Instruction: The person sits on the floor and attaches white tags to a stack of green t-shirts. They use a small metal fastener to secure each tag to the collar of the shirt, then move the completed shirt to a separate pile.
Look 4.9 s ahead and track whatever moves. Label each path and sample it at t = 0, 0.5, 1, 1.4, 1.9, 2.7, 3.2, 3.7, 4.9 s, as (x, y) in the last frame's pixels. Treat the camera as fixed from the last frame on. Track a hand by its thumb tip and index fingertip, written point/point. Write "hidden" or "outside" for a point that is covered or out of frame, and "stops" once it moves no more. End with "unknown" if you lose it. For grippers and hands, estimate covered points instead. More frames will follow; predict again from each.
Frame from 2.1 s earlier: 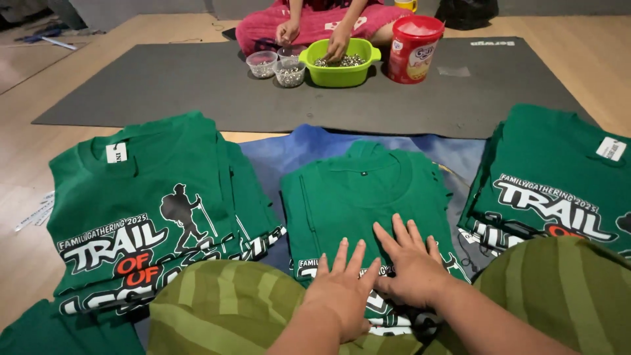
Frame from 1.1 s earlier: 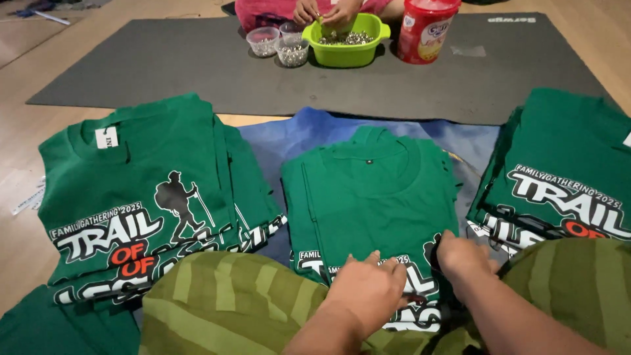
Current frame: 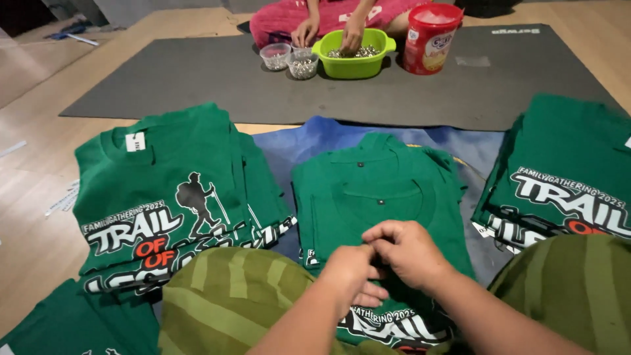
black tag string with fastener: hidden (371, 247) (398, 223) (394, 223) (397, 225) (396, 226) (395, 225) (395, 224) (369, 241)
white paper hang tag: hidden hidden hidden hidden hidden hidden (475, 239) (495, 206) (389, 254)
left hand: (374, 250)/(381, 265) (354, 241)/(362, 244) (347, 240)/(354, 241) (353, 243)/(362, 241) (358, 245)/(365, 244) (359, 246)/(368, 242) (361, 246)/(368, 244) stops
right hand: (377, 245)/(367, 243) (386, 248)/(385, 245) (441, 210)/(439, 201) (455, 216)/(465, 233) (454, 215)/(485, 238) (465, 247)/(477, 253) (481, 248)/(485, 237) (454, 222)/(454, 212) (380, 237)/(394, 235)

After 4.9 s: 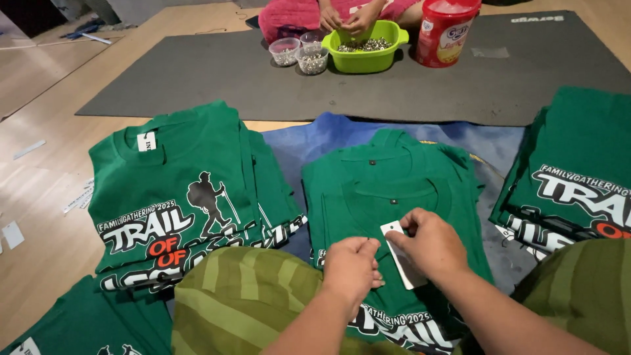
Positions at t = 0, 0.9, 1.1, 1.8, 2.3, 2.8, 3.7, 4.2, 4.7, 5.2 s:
green printed t-shirt: (399, 281) (399, 281) (399, 281) (399, 281) (399, 281) (399, 281) (399, 281) (412, 255) (418, 257) (420, 257)
black tag string with fastener: (382, 243) (373, 251) (368, 255) (374, 247) (382, 235) (373, 239) (362, 248) (453, 177) (406, 201) (409, 202)
white paper hang tag: (402, 255) (384, 257) (378, 261) (392, 281) (391, 280) (388, 268) (395, 283) (459, 266) (457, 272) (457, 273)
left hand: (374, 244)/(382, 249) (373, 254)/(374, 265) (371, 263)/(376, 270) (375, 246)/(378, 260) (366, 250)/(374, 258) (358, 246)/(360, 237) (355, 243)/(362, 250) (379, 225)/(384, 219) (396, 205)/(395, 196) (387, 201)/(391, 208)
right hand: (393, 238)/(408, 236) (381, 246)/(372, 251) (380, 256)/(371, 257) (377, 248)/(381, 258) (395, 216)/(394, 212) (391, 244)/(387, 246) (374, 254)/(372, 257) (457, 174)/(460, 171) (416, 205)/(412, 204) (413, 208)/(413, 208)

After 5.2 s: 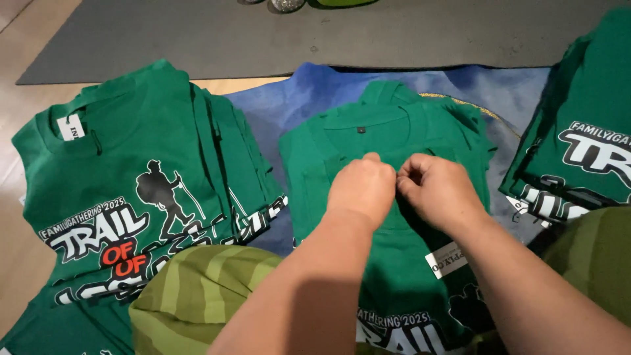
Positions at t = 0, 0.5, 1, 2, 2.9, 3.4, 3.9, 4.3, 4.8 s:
left hand: (372, 177)/(378, 185) (370, 174)/(377, 182) (372, 173)/(378, 183) (380, 171)/(374, 183) (373, 175)/(381, 187) (369, 169)/(377, 183) (371, 171)/(379, 183) (367, 168)/(378, 180) (392, 173)/(383, 182)

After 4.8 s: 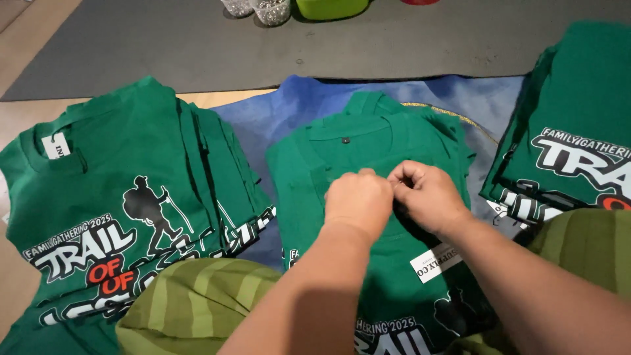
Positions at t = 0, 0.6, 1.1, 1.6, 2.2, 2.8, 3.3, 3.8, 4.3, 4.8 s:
black tag string with fastener: (393, 185) (385, 181) (381, 186) (378, 186) (371, 187) (374, 185) (373, 183) (370, 182) (371, 182) (376, 186)
left hand: (379, 182)/(371, 192) (362, 180)/(365, 189) (356, 186)/(363, 193) (354, 186)/(361, 194) (360, 190)/(368, 189) (358, 186)/(362, 184) (358, 187)/(364, 186) stops
right hand: (393, 189)/(388, 190) (390, 193)/(388, 194) (389, 194)/(387, 195) (385, 194)/(380, 191) (379, 194)/(379, 189) (387, 188)/(386, 185) (382, 191)/(377, 181) (380, 186)/(379, 187) (378, 188)/(378, 187) (380, 181)/(387, 194)

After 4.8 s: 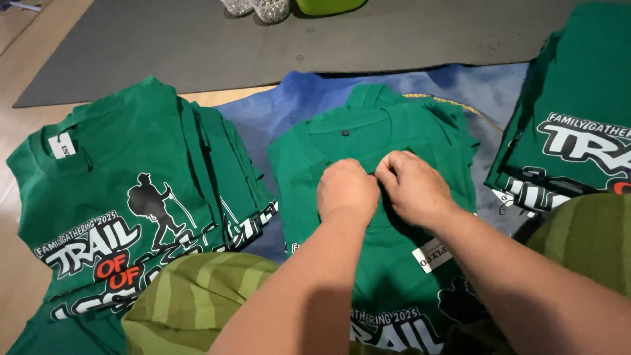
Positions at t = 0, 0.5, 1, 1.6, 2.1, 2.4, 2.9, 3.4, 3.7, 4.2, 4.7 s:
left hand: (363, 179)/(361, 183) (363, 171)/(356, 186) (368, 176)/(366, 184) (366, 170)/(374, 181) (367, 177)/(368, 176) (366, 173)/(375, 183) (371, 172)/(376, 182) (364, 171)/(372, 178) stops

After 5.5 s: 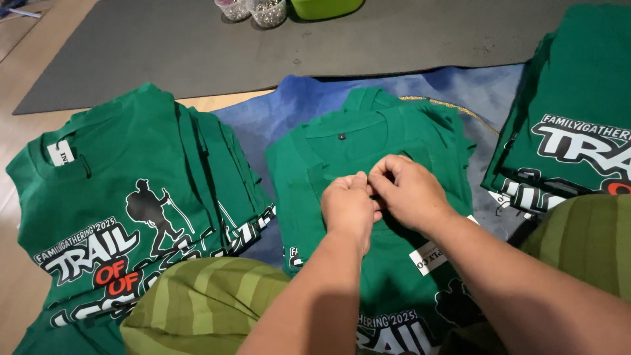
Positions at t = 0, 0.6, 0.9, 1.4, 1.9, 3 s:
black tag string with fastener: (368, 177) (368, 177) (372, 177) (366, 178) (354, 176) (360, 185)
white paper hang tag: (432, 255) (433, 256) (433, 257) (430, 255) (426, 252) (403, 208)
left hand: (360, 176)/(367, 180) (359, 174)/(365, 181) (365, 176)/(369, 182) (359, 175)/(365, 181) (324, 175)/(326, 170) (331, 248)/(331, 250)
right hand: (373, 180)/(375, 188) (372, 183)/(374, 186) (374, 183)/(373, 186) (371, 182)/(371, 185) (378, 184)/(379, 184) (393, 195)/(393, 210)

